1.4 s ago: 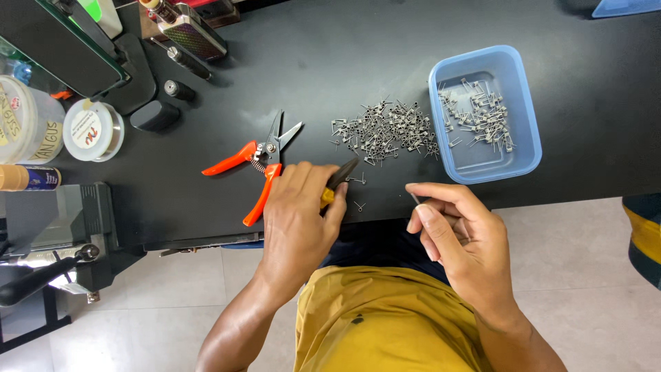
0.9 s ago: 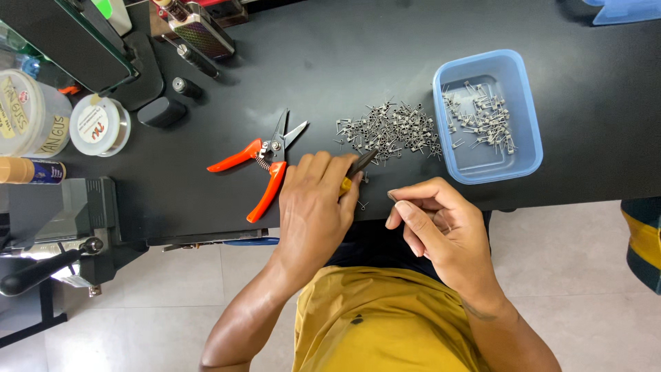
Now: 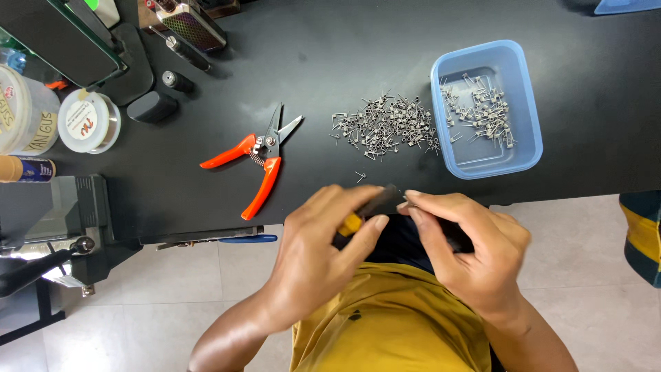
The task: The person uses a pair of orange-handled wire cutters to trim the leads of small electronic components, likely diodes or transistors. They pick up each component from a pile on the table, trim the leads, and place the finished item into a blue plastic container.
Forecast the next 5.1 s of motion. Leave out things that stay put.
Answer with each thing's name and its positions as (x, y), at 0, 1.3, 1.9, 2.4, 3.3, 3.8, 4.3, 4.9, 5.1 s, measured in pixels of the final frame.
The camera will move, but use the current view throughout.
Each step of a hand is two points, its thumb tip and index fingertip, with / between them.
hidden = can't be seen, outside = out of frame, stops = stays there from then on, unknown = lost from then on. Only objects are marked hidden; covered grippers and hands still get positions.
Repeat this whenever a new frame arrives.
yellow-handled pliers: (360, 215) (383, 252) (395, 252) (394, 249) (353, 212) (353, 227) (354, 244) (391, 241) (393, 252)
black-handled thin metal rod: (442, 225) (451, 245) (452, 251) (458, 255) (461, 213) (417, 242) (418, 251) (461, 243) (464, 246)
small wire coil with leads: (405, 198) (431, 227) (441, 236) (447, 232) hidden hidden hidden hidden hidden
small wire coil with leads: (361, 201) (361, 201) (361, 201) (361, 201) (382, 217) (396, 227) (400, 239) (430, 212) (438, 217)
left hand: (382, 219)/(380, 190) (389, 248)/(401, 214) (390, 244)/(418, 219) (380, 241)/(413, 219) (359, 204)/(355, 205) (387, 228)/(389, 228) (389, 239)/(391, 235) (392, 239)/(408, 203) (393, 246)/(411, 212)
right hand: (416, 206)/(414, 195) (443, 238)/(435, 226) (451, 245)/(450, 238) (458, 232)/(454, 233) (455, 211)/(449, 177) (410, 233)/(407, 230) (410, 243)/(393, 228) (441, 223)/(444, 213) (448, 230)/(457, 219)

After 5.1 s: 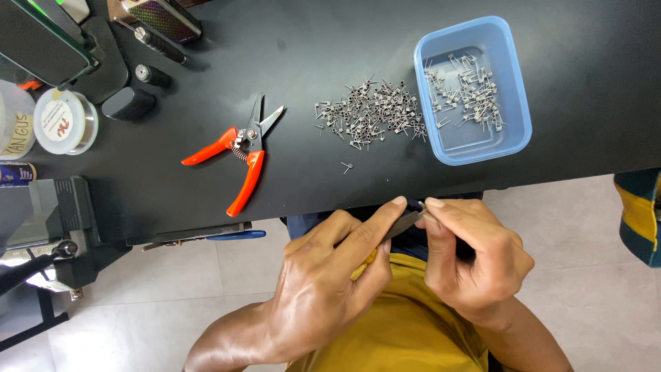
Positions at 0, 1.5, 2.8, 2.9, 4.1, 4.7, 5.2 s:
yellow-handled pliers: (378, 245) (388, 250) (342, 193) (345, 202) (376, 228) (372, 251) (369, 233)
black-handled thin metal rod: (450, 236) (453, 250) (412, 214) (417, 221) (454, 232) (450, 237) (440, 219)
small wire coil with leads: (422, 208) (440, 223) hidden hidden hidden hidden hidden
small wire coil with leads: (348, 166) (348, 166) (382, 203) (384, 205) (418, 198) (426, 221) (429, 197)
left hand: (379, 239)/(395, 203) (384, 245)/(407, 217) (373, 189)/(368, 188) (377, 199)/(377, 199) (384, 228)/(397, 187) (383, 251)/(400, 216) (370, 236)/(384, 197)
right hand: (434, 220)/(443, 208) (451, 220)/(443, 233) (396, 209)/(398, 202) (390, 214)/(394, 210) (427, 206)/(434, 195) (440, 228)/(435, 220) (445, 213)/(436, 199)

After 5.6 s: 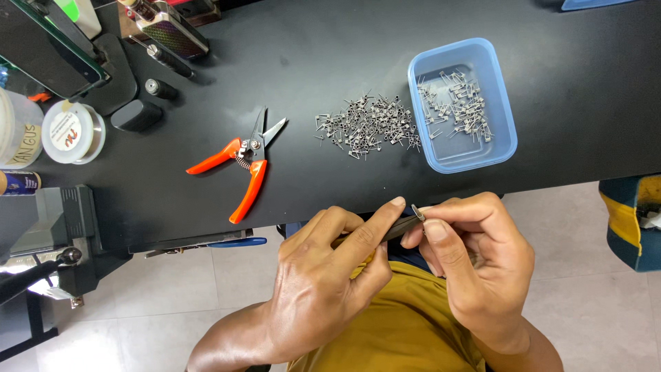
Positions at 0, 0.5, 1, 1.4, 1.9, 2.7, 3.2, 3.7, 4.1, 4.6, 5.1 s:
yellow-handled pliers: (380, 240) (380, 245) (379, 247) (308, 144) (314, 183) (340, 206) (334, 222) (358, 226) (374, 233) (385, 252) (374, 245)
black-handled thin metal rod: (433, 234) (442, 246) (441, 241) (475, 188) (424, 205) (397, 226) (403, 234) (447, 229) (450, 231) (455, 244) (441, 232)
small wire coil with leads: (419, 215) (426, 219) (429, 224) hidden hidden hidden hidden hidden hidden hidden hidden
small wire coil with leads: hidden hidden hidden hidden hidden hidden (377, 219) (412, 199) (414, 202) (426, 219) (420, 218)
left hand: (377, 233)/(396, 203) (372, 236)/(396, 209) (360, 237)/(394, 215) (305, 164)/(323, 125) (307, 200)/(322, 163) (342, 203)/(342, 200) (364, 218)/(371, 216) (378, 226)/(382, 201) (377, 231)/(389, 197) (379, 249)/(392, 215) (377, 242)/(388, 206)
right hand: (431, 224)/(427, 217) (437, 217)/(431, 229) (441, 227)/(439, 230) (476, 179)/(484, 135) (421, 202)/(412, 167) (392, 223)/(375, 191) (393, 234)/(397, 215) (420, 206)/(421, 197) (421, 211)/(427, 201) (437, 226)/(443, 219) (431, 229)/(423, 216)

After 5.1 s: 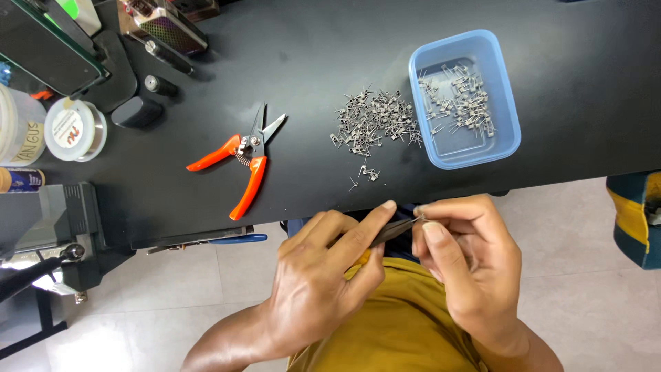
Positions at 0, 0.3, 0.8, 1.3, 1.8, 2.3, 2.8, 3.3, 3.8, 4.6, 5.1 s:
yellow-handled pliers: (373, 244) (379, 249) (383, 261) (378, 249) (332, 214) (336, 209) (353, 230) (369, 231) (372, 246) (385, 249) (384, 257)
black-handled thin metal rod: (440, 231) (439, 236) (449, 257) (456, 246) (471, 203) (401, 226) (419, 216) (444, 232) (443, 234) (434, 244) (447, 251)
small wire coil with leads: (419, 217) (428, 220) (434, 230) (428, 222) (463, 178) hidden hidden hidden hidden hidden hidden
small wire coil with leads: hidden hidden hidden hidden hidden hidden (392, 195) (410, 204) (418, 218) (425, 225) (434, 225)
left hand: (376, 241)/(386, 205) (371, 243)/(395, 215) (385, 256)/(407, 225) (367, 238)/(393, 210) (341, 207)/(350, 186) (361, 194)/(358, 191) (375, 213)/(379, 199) (376, 231)/(389, 194) (379, 245)/(389, 208) (380, 242)/(401, 212) (384, 254)/(405, 224)
right hand: (430, 228)/(423, 215) (442, 235)/(438, 223) (448, 229)/(439, 239) (438, 229)/(445, 223) (472, 190)/(467, 176) (396, 212)/(375, 194) (405, 206)/(400, 193) (420, 213)/(424, 205) (427, 223)/(423, 216) (440, 235)/(431, 228) (445, 222)/(434, 236)

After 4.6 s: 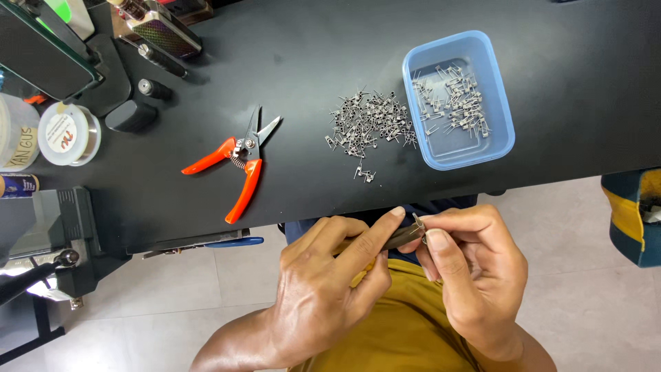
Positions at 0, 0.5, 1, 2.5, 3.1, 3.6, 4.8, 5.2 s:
yellow-handled pliers: (380, 249) (379, 257) (376, 249) hidden hidden hidden (314, 202) (331, 214)
orange-handled wire cutters: (245, 152) (245, 152) (245, 152) (378, 268) (436, 272) (411, 266) (250, 165) (250, 165)
black-handled thin metal rod: (430, 244) (443, 251) (452, 249) (460, 257) (468, 259) (466, 258) (398, 217) (409, 226)
small wire coil with leads: (420, 224) (430, 225) (425, 222) (487, 217) (497, 224) (502, 223) hidden hidden
left hand: (375, 242)/(396, 212) (380, 254)/(400, 224) (363, 238)/(391, 212) (376, 303)/(399, 253) (454, 304)/(437, 239) (425, 300)/(409, 233) (351, 196)/(351, 185) (365, 214)/(373, 210)
right hand: (435, 234)/(426, 227) (440, 222)/(429, 235) (433, 230)/(441, 225) (473, 228)/(478, 235) (487, 238)/(482, 243) (492, 236)/(492, 246) (382, 211)/(375, 201) (389, 225)/(399, 207)

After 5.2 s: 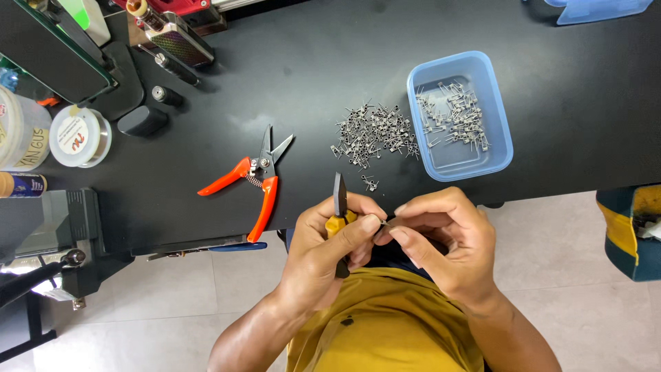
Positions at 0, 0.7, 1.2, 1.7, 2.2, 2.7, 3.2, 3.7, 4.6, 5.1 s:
yellow-handled pliers: (340, 220) (363, 223) (374, 242) (368, 261) (367, 255) (385, 257) (383, 255) (380, 254) (382, 246) (235, 198)
black-handled thin metal rod: (415, 234) (453, 234) (447, 238) (446, 244) (432, 240) (434, 248) (447, 257) (454, 254) (451, 247) (478, 267)
small wire coil with leads: (384, 222) (415, 206) (414, 210) (416, 226) (413, 226) (423, 232) (431, 232) (429, 233) (441, 229) (479, 234)
left hand: (373, 221)/(380, 217) (389, 228)/(392, 205) (382, 241)/(395, 206) (379, 260)/(393, 225) (383, 256)/(387, 219) (385, 252)/(401, 221) (366, 246)/(399, 227) (362, 247)/(394, 221) (372, 245)/(394, 215) (274, 201)/(227, 165)
right hand: (395, 233)/(405, 216) (424, 212)/(426, 203) (425, 221)/(428, 211) (429, 235)/(431, 223) (425, 232)/(417, 225) (439, 241)/(431, 232) (442, 230)/(433, 240) (435, 242)/(448, 234) (452, 234)/(451, 235) (487, 245)/(488, 248)

